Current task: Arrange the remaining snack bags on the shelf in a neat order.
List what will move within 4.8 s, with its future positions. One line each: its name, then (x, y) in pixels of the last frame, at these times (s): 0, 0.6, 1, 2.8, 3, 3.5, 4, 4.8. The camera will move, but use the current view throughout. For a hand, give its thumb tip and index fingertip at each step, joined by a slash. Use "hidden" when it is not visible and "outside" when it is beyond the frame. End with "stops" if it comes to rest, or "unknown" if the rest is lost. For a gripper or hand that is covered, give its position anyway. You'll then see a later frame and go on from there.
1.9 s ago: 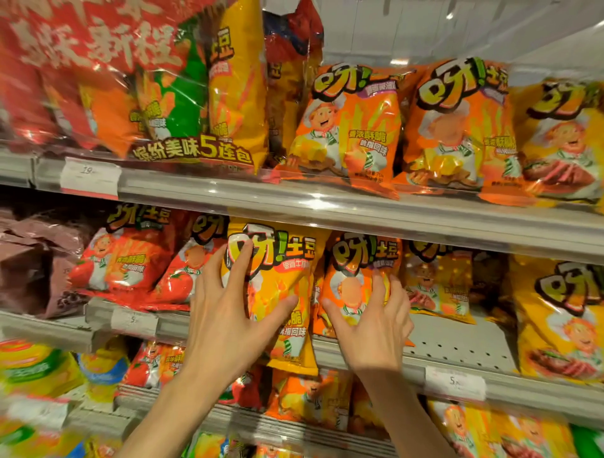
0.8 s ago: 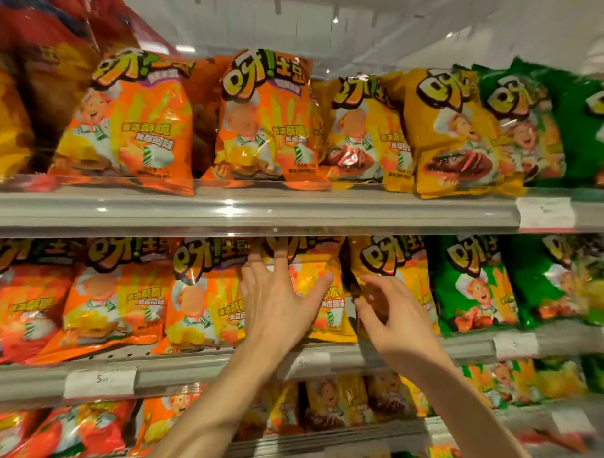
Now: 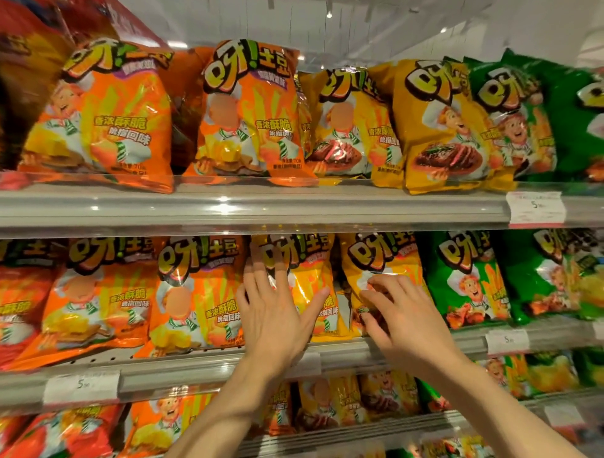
yellow steak-flavor potato snack bag: (385, 281) (389, 282) (389, 282) (397, 283) (397, 283) (397, 283) (397, 283) hidden
left hand: (321, 286)/(276, 261) (328, 288)/(311, 249) (330, 290)/(314, 250) (273, 318)/(270, 274) (274, 318)/(269, 276) (258, 310)/(246, 268) (117, 354)/(78, 310) outside
right hand: (367, 316)/(367, 293) (364, 291)/(381, 261) (356, 291)/(376, 257) (300, 325)/(310, 266) (300, 320)/(315, 261) (294, 325)/(310, 276) (343, 328)/(378, 292) outside

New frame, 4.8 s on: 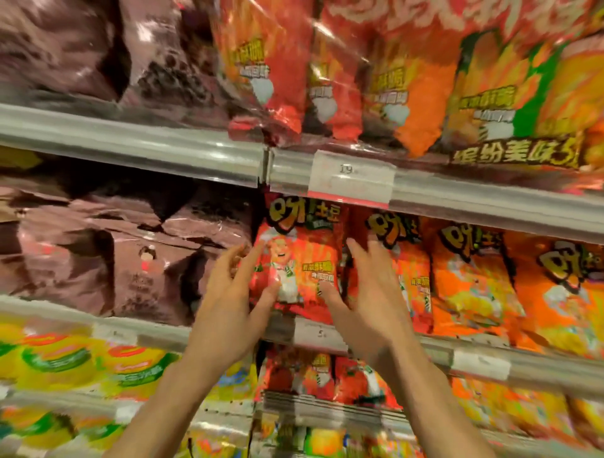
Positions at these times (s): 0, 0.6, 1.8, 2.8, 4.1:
red tomato-flavor potato snack bag: (298, 253) (293, 254) (305, 257) (310, 255) (297, 254)
left hand: (275, 284)/(260, 244) (268, 283)/(263, 246) (276, 266)/(277, 237) (309, 263)/(304, 224) (388, 283)/(376, 251)
right hand: (325, 278)/(352, 230) (303, 292)/(311, 244) (323, 262)/(332, 227) (339, 266)/(346, 222) (403, 305)/(411, 251)

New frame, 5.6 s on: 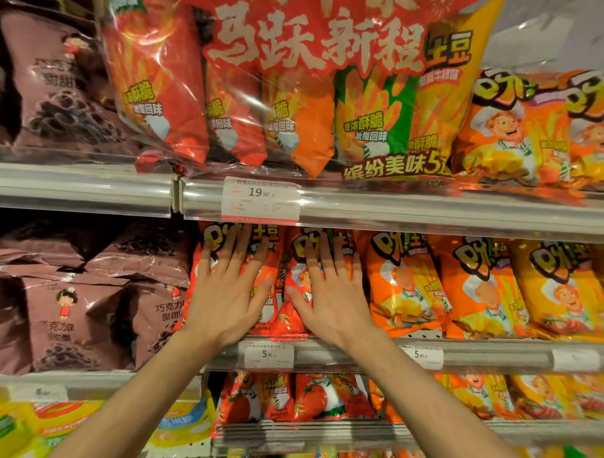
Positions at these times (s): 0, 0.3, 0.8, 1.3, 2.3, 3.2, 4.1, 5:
red tomato-flavor potato snack bag: (236, 279) (236, 277) (222, 279) stops
left hand: (269, 275)/(263, 243) (274, 281)/(269, 253) (403, 312)/(396, 272) (409, 323)/(397, 279) (410, 275)/(389, 243) (460, 284)/(445, 256) (492, 297)/(473, 258) (491, 376)/(457, 319)
right hand: (289, 284)/(309, 248) (313, 287)/(327, 250) (440, 311)/(445, 273) (445, 318)/(433, 282) (419, 275)/(413, 246) (492, 289)/(484, 265) (500, 302)/(509, 266) (528, 358)/(532, 321)

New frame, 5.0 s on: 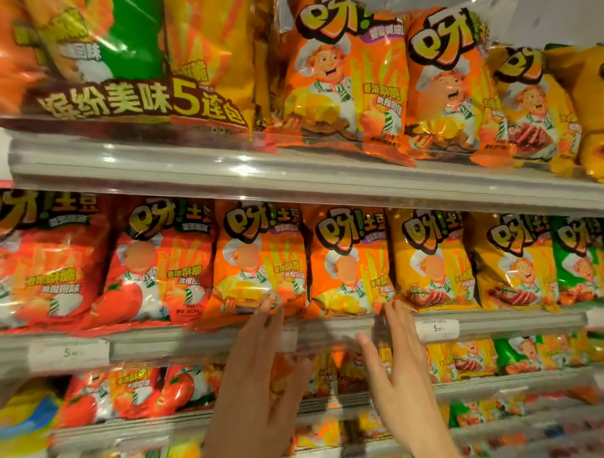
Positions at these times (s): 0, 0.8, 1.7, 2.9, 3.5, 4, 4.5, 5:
yellow steak-flavor potato snack bag: (512, 262) (512, 262) (534, 259) (548, 255) (539, 261) (534, 260) (531, 261) (505, 260)
left hand: (310, 362)/(284, 299) (420, 361)/(381, 314) (478, 278)/(454, 244) (452, 287)/(433, 224) (522, 286)/(488, 237) (537, 292)/(515, 219) (513, 267)/(485, 221) (467, 267)/(449, 227)
right hand: (364, 338)/(386, 296) (483, 365)/(465, 322) (526, 280)/(513, 240) (471, 294)/(457, 220) (540, 282)/(520, 236) (555, 296)/(536, 224) (549, 283)/(540, 224) (496, 274)/(494, 238)

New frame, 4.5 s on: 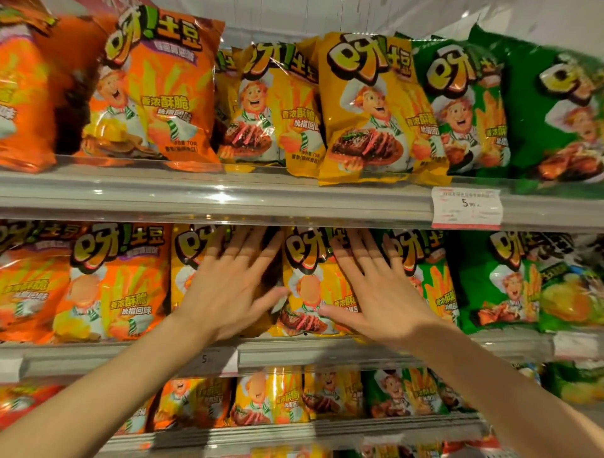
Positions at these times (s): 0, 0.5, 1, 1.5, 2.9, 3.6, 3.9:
left hand: (287, 287)/(274, 235) (249, 287)/(238, 243) (250, 292)/(239, 254) (258, 389)/(238, 329) (480, 304)/(454, 264) (444, 286)/(427, 248) (452, 280)/(430, 247)
right hand: (318, 307)/(333, 237) (284, 296)/(300, 254) (284, 299)/(314, 247) (309, 388)/(344, 329) (544, 308)/(545, 262) (480, 288)/(488, 240) (481, 283)/(492, 237)

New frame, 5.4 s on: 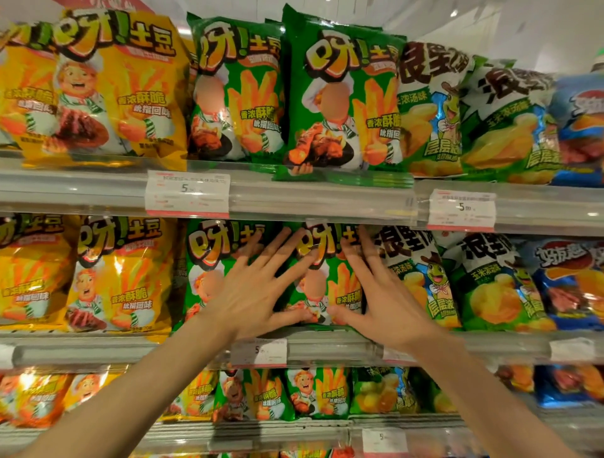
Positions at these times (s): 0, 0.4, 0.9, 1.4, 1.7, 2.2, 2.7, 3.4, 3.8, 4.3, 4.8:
green and white corn-flavor chip bag: (415, 276) (415, 276) (415, 276) (415, 276) (415, 276) (415, 276) (422, 278) (413, 280) (419, 280) (430, 279) (428, 277)
left hand: (310, 310)/(313, 250) (311, 312)/(311, 250) (281, 379)/(264, 322) (289, 404)/(272, 350) (366, 418)/(339, 369) (525, 388)/(469, 341) (464, 283)/(440, 253) (451, 282)/(423, 246) (419, 266)/(397, 239) (431, 268)/(405, 237) (479, 280)/(470, 248)
right hand: (328, 306)/(343, 239) (325, 308)/(344, 238) (335, 369)/(358, 321) (348, 399)/(367, 350) (441, 416)/(441, 367) outside/(581, 347) (528, 295)/(521, 260) (478, 278)/(476, 243) (437, 279)/(429, 243) (435, 283)/(435, 238) (502, 279)/(501, 242)

